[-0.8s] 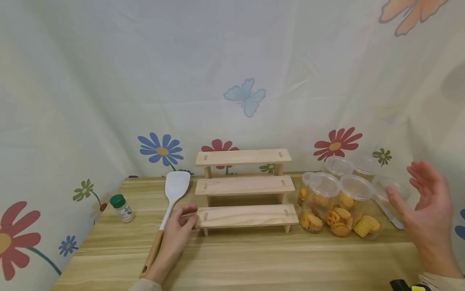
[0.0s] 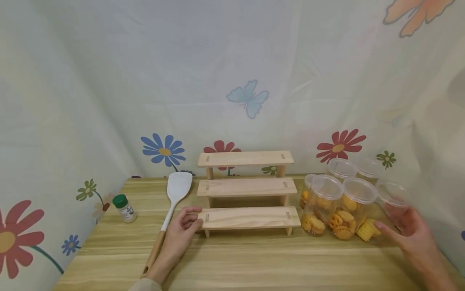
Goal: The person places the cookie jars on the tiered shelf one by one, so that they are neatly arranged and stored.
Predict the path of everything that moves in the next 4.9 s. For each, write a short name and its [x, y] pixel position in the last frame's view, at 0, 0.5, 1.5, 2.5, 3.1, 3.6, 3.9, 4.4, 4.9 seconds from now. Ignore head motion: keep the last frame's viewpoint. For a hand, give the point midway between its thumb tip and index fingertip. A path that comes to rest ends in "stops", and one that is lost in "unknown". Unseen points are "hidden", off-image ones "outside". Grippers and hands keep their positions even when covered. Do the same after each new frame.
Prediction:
tall clear jar with pale yellow biscuits: [381, 212] [381, 212] [385, 210] [416, 154] [353, 133] [302, 128] [273, 129] [235, 129] [215, 131]
right hand: [374, 210] [367, 214] [371, 209] [396, 158] [338, 141] [291, 137] [265, 135] [230, 135] [213, 137]

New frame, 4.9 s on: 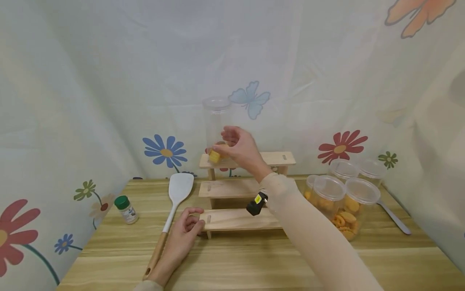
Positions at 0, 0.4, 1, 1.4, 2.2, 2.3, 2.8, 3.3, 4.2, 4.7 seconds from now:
right hand: [215, 137] [213, 139] [216, 140] [226, 138] [257, 145] [265, 146] [314, 156] [359, 167] [358, 196] [344, 207]

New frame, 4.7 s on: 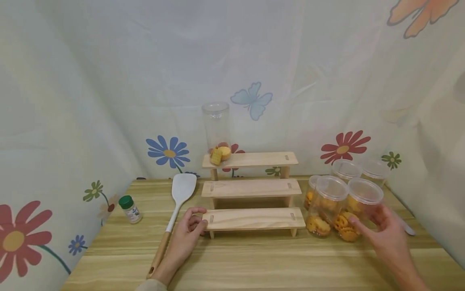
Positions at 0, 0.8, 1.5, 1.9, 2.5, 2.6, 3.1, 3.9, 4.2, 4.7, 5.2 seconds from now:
tall clear jar with golden pretzel cookies: [357, 210] [357, 210] [363, 205] [373, 191] [386, 155] [380, 151] [329, 134] [272, 129] [261, 129] [252, 132] [250, 133]
right hand: [347, 207] [342, 212] [350, 206] [360, 195] [368, 158] [362, 152] [315, 139] [263, 133] [255, 133] [247, 135] [245, 136]

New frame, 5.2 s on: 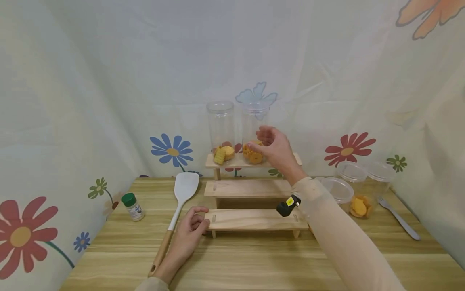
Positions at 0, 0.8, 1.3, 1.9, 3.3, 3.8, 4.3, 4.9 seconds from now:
tall clear jar with golden and brown cookies: [333, 200] [333, 200] [333, 200] [333, 200] [333, 200] [333, 200] [334, 209] [334, 208]
right hand: [249, 136] [251, 137] [258, 135] [290, 137] [338, 189] [330, 201] [324, 206] [319, 212]

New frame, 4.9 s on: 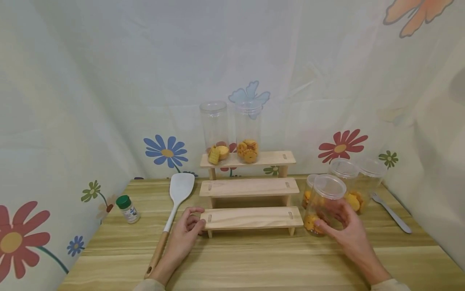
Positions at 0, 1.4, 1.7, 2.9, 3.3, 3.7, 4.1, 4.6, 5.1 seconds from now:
tall clear jar with golden and brown cookies: [322, 205] [327, 201] [327, 190] [300, 138] [288, 131] [283, 132] stops
right hand: [314, 209] [316, 205] [317, 197] [291, 143] [280, 136] [276, 135] [276, 137] [279, 136] [287, 141]

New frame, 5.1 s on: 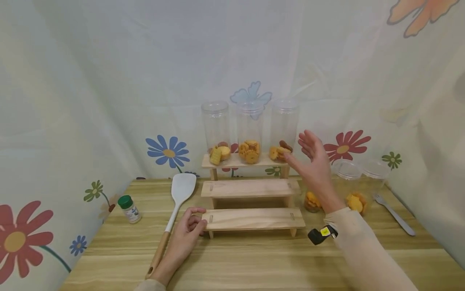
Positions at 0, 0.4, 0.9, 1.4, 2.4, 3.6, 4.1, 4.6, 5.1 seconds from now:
medium clear jar with round orange crackers: [365, 188] [365, 188] [365, 188] [365, 188] [366, 187] [370, 183] [386, 173] [404, 157] [377, 155]
right hand: [289, 142] [306, 151] [343, 153] [378, 155] [357, 180] [359, 183] [376, 169] [393, 153] [363, 153]

